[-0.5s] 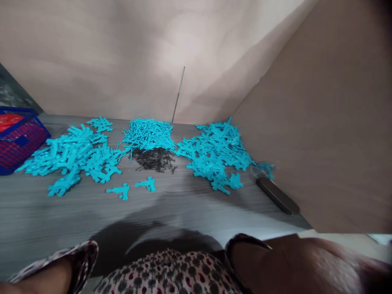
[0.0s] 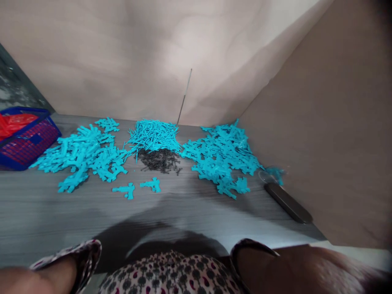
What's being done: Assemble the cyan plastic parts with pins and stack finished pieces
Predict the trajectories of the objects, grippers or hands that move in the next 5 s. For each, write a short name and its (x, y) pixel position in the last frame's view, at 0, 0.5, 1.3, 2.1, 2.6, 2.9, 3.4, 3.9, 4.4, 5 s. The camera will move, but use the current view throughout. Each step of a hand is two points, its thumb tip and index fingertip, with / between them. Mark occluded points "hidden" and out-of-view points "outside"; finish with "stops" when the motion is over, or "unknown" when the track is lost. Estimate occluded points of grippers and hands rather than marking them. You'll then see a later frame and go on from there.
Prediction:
thin cyan plastic pin: hidden hidden hidden (140, 155) (148, 155) (150, 156) (159, 154) (165, 162) (164, 165) (169, 164)

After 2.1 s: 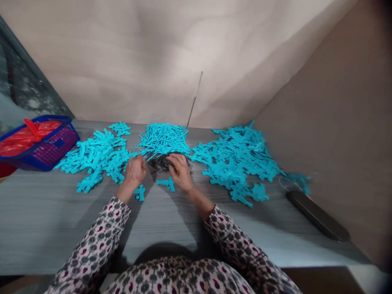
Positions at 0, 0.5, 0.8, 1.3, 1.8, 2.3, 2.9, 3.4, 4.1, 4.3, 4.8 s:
thin cyan plastic pin: (150, 158) (158, 159) (160, 159) (169, 158) (175, 165) (174, 168) (179, 167) (175, 173) (166, 180) (174, 176) (175, 173)
left hand: (142, 163)/(144, 163) (152, 163)/(153, 166) (157, 164)/(156, 163) (166, 164)/(165, 163) (168, 171)/(169, 171) (169, 171)/(167, 170) (168, 169)/(164, 168) unknown
right hand: (171, 165)/(164, 159) (165, 160)/(163, 164) (167, 160)/(165, 162) (177, 168)/(172, 170) (174, 173)/(170, 175) (181, 166)/(182, 165) (189, 165)/(189, 165) (178, 171)/(180, 172) (169, 186)/(168, 182) (178, 180)/(175, 178) (183, 176)/(178, 175)

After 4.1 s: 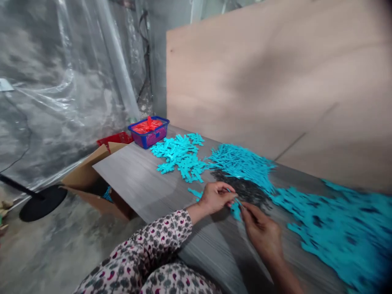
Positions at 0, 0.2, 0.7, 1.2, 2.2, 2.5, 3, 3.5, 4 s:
thin cyan plastic pin: (237, 200) (248, 201) (247, 199) (250, 197) (244, 206) (243, 207) (245, 211) (243, 209) hidden
left hand: (241, 193)/(234, 192) (253, 196)/(243, 192) (242, 194)/(237, 189) (251, 204)/(247, 202) (237, 202)/(237, 206) (237, 204)/(237, 208) (240, 208)/(239, 213) (221, 202)/(224, 198) (227, 203)/(228, 203)
right hand: (239, 208)/(236, 204) (252, 208)/(246, 205) (257, 208)/(251, 205) (249, 209)/(246, 205) (259, 216)/(254, 217) (257, 218)/(252, 220) (255, 217)/(252, 220) (251, 211)/(248, 215) (248, 213)/(243, 214)

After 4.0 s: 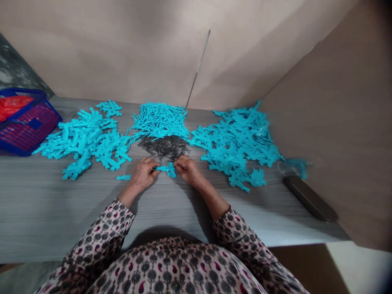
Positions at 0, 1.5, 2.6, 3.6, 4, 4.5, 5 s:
right hand: (177, 166)/(174, 170) (177, 167)/(174, 169) (177, 167)/(174, 170) (175, 167)/(171, 170) (176, 173)/(171, 172) (177, 173)/(171, 171) (164, 174)/(163, 172)

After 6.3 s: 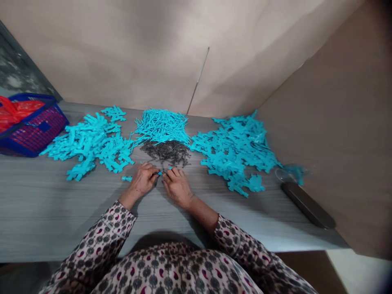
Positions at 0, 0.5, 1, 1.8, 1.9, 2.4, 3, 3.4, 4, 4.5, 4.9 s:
cyan toy gun half: (127, 179) (127, 179) (127, 179) (136, 183) (137, 183) (152, 180) (176, 178) stops
cyan toy gun half: (160, 173) (162, 175) (171, 179) stops
left hand: (158, 174)/(160, 174) (157, 175)/(160, 175) (138, 171)/(140, 165) (131, 182)/(134, 178) (132, 184)/(135, 179) (142, 182)/(145, 180) (161, 176)/(167, 175) (163, 176)/(168, 175) stops
right hand: (162, 180)/(161, 176) (167, 176)/(164, 173) (175, 168)/(167, 167) (196, 174)/(189, 172) (196, 174)/(189, 172) (195, 173)/(188, 172) (194, 172)/(187, 171) (194, 172)/(188, 171) (194, 172)/(187, 171) (194, 172)/(187, 171) (191, 172)/(185, 170)

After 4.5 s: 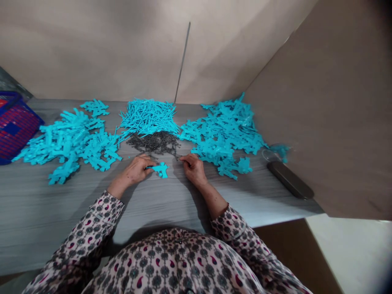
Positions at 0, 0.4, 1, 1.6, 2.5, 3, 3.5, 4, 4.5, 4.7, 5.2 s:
cyan toy gun half: (160, 169) (160, 169) (157, 169) (157, 169) (156, 169) (153, 174) (153, 172) (149, 171) (149, 173) (151, 176) (155, 174)
right hand: (185, 161)/(178, 161) (182, 162)/(175, 161) (167, 171)/(158, 169) (168, 176)/(160, 170) (170, 178)/(160, 170) (169, 175)/(158, 168) (164, 173)/(158, 166) (163, 172)/(156, 170) (162, 172)/(156, 170) (162, 172)/(155, 169) (162, 171)/(159, 162)

